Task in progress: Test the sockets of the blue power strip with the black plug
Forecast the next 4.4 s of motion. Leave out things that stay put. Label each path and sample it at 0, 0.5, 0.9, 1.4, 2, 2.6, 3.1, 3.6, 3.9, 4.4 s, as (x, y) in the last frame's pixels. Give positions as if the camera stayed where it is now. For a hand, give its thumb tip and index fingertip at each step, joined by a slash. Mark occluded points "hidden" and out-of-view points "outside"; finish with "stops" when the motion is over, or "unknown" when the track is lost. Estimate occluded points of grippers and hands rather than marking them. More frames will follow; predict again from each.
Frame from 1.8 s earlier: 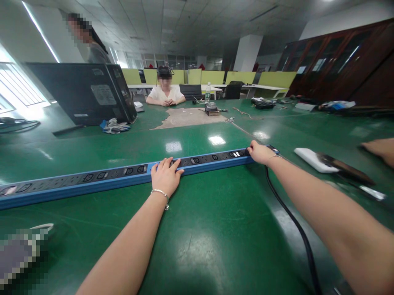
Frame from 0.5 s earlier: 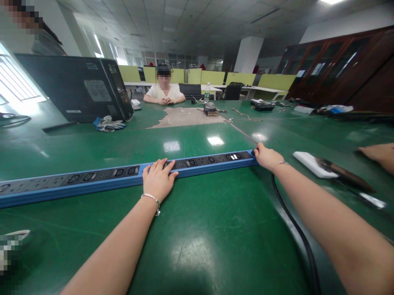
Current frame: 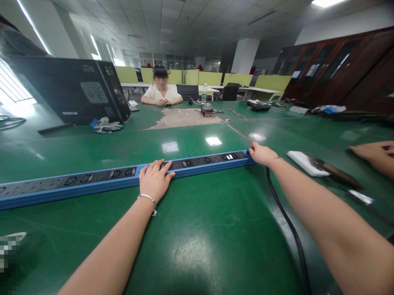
black plug with cable: (251, 151) (246, 150) (242, 151) (243, 152) (238, 144) (216, 155) (216, 153) (215, 155) (217, 157) (219, 147)
right hand: (249, 150)/(250, 151) (246, 146)/(246, 148) (243, 148)/(245, 149) (242, 150)/(244, 152) (237, 143)/(238, 146) (216, 152)/(218, 152) (215, 151)/(217, 150) (215, 153)/(216, 151) (216, 155)/(218, 155) (220, 144)/(222, 144)

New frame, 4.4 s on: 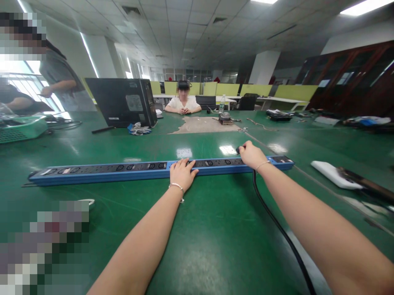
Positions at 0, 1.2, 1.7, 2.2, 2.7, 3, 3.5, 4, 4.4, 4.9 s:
black plug with cable: (239, 150) (201, 158) (202, 159) (199, 164) (204, 164) (203, 164) (201, 158) (164, 147) (170, 156) (170, 164)
left hand: (197, 170)/(195, 162) (197, 170)/(192, 161) (196, 170)/(192, 162) (195, 170)/(192, 162) (204, 168)/(205, 159) (204, 164)/(205, 161) (203, 160)/(204, 154) (171, 149)/(170, 144) (173, 160)/(173, 154) (174, 165)/(173, 160)
right hand: (240, 147)/(242, 148) (199, 157)/(200, 156) (202, 157)/(202, 156) (198, 161)/(199, 158) (220, 164)/(217, 164) (214, 171)/(211, 162) stops

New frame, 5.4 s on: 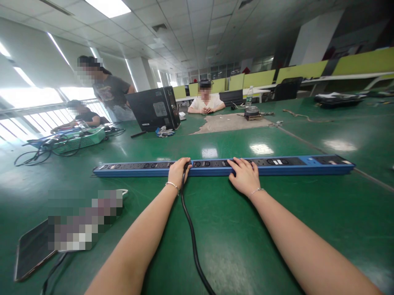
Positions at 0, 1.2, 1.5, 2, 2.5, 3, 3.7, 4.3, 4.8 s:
black plug with cable: (187, 165) (157, 166) (158, 165) (166, 157) (183, 161) (186, 164) (189, 158) (213, 157) (216, 158)
left hand: (190, 166)/(190, 160) (162, 166)/(161, 160) (162, 167)/(161, 161) (168, 159)/(166, 154) (187, 163)/(185, 157) (189, 165)/(189, 161) (192, 160)/(191, 154) (218, 159)/(216, 155) (220, 160)/(217, 156)

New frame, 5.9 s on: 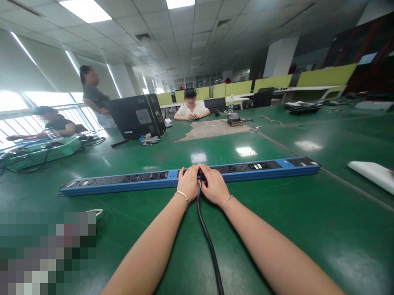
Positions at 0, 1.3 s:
right hand: (202, 180)/(200, 166) (199, 166)/(200, 161)

